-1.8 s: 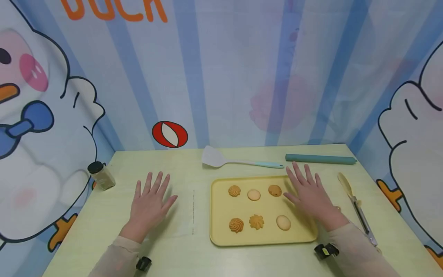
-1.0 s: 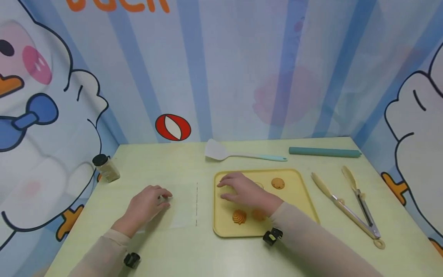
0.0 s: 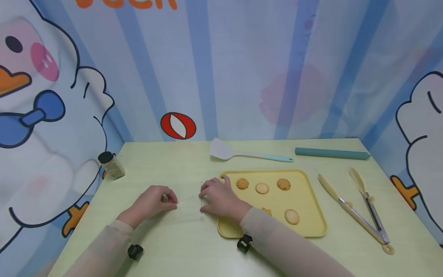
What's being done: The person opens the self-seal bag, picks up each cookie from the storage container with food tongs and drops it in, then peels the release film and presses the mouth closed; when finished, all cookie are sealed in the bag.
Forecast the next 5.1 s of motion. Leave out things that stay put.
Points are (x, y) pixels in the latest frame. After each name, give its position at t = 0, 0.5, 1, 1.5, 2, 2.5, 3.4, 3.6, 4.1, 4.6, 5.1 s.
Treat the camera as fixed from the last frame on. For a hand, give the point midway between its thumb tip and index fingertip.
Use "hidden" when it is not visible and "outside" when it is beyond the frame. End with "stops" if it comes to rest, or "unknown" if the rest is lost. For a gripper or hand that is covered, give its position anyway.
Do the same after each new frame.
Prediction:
clear self-seal bag: (177, 209) (176, 204) (173, 203) (173, 200) (175, 200) stops
yellow food tongs: (358, 205) (358, 205) (358, 205) (358, 205) (358, 205) (358, 205) (358, 205) (358, 205) (362, 206) (359, 201) (338, 193)
left hand: (180, 200) (178, 197) (173, 189) (172, 189) (174, 192) stops
right hand: (201, 199) (201, 199) (201, 199) (202, 196) (214, 185) (262, 178) (343, 189) (352, 192) (353, 200) (350, 198) (329, 190)

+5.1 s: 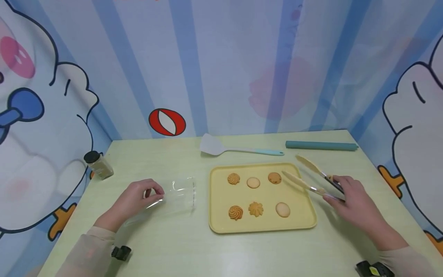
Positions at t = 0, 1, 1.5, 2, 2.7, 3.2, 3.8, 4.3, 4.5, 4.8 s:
yellow food tongs: (325, 186) (264, 182) (261, 181) (232, 191) (205, 196) (195, 198) (217, 195) (257, 189) (269, 188) (283, 189)
small ridged swirl cookie: (234, 178) (234, 178) (232, 178) (202, 191) (175, 200) (165, 202) (162, 206) stops
right hand: (319, 183) (266, 178) (261, 178) (238, 186) (210, 189) (201, 191) (222, 188) (261, 184) (272, 183) (284, 184)

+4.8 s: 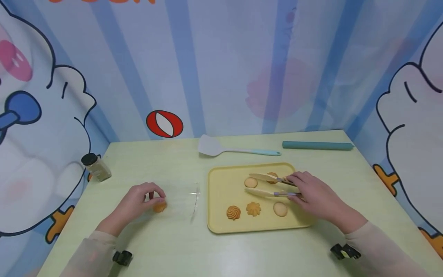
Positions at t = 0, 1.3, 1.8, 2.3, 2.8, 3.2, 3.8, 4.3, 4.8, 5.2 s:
yellow food tongs: (280, 188) (280, 188) (263, 190) (235, 194) (215, 197) (202, 197) (202, 196) (242, 185) (282, 181) (298, 185)
plain pale round cookie: (251, 182) (248, 184) (231, 187) (203, 195) (186, 200) (173, 200) stops
right hand: (281, 183) (281, 184) (265, 185) (239, 189) (221, 191) (208, 190) (210, 190) (246, 182) (283, 179) (299, 182)

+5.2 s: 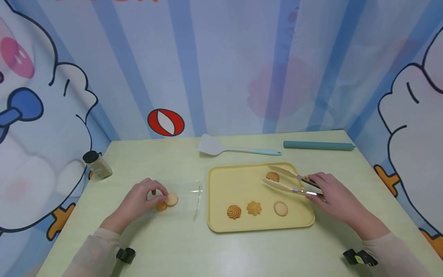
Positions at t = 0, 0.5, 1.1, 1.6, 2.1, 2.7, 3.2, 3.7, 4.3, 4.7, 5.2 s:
yellow food tongs: (299, 185) (305, 187) (304, 186) (294, 187) (267, 189) (239, 193) (217, 198) (217, 192) (206, 195) (202, 198) (232, 190)
chocolate chip cookie: (273, 177) (273, 177) (273, 177) (264, 179) (236, 185) (208, 193) (187, 200) (188, 196) (177, 197) (172, 200) (173, 200)
right hand: (299, 182) (304, 184) (302, 183) (294, 184) (270, 185) (242, 189) (223, 192) (222, 187) (211, 189) (208, 191) (237, 186)

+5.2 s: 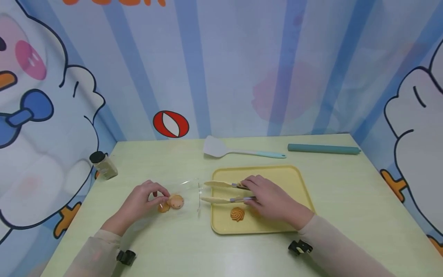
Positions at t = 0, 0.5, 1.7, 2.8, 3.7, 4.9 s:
yellow food tongs: (235, 192) (264, 194) (270, 210) (259, 200) (222, 190) (209, 194)
rosette swirl cookie: (237, 214) (237, 214) (237, 214) (229, 202) (195, 193) (181, 199)
right hand: (240, 188) (266, 189) (272, 204) (262, 195) (227, 186) (215, 188)

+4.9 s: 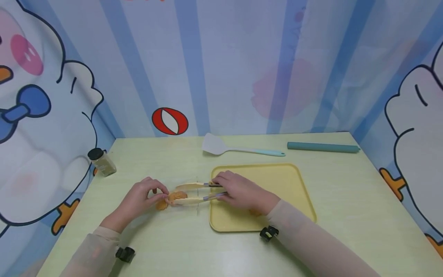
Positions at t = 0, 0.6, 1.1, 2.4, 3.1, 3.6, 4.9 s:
yellow food tongs: (208, 192) (243, 187) (271, 195) (293, 206) (269, 194) (235, 188) (203, 190)
flower-shaped cookie: (255, 212) (255, 212) (255, 212) (259, 206) (235, 194) (203, 190) (173, 194)
right hand: (214, 186) (247, 184) (273, 190) (294, 201) (271, 189) (240, 184) (210, 185)

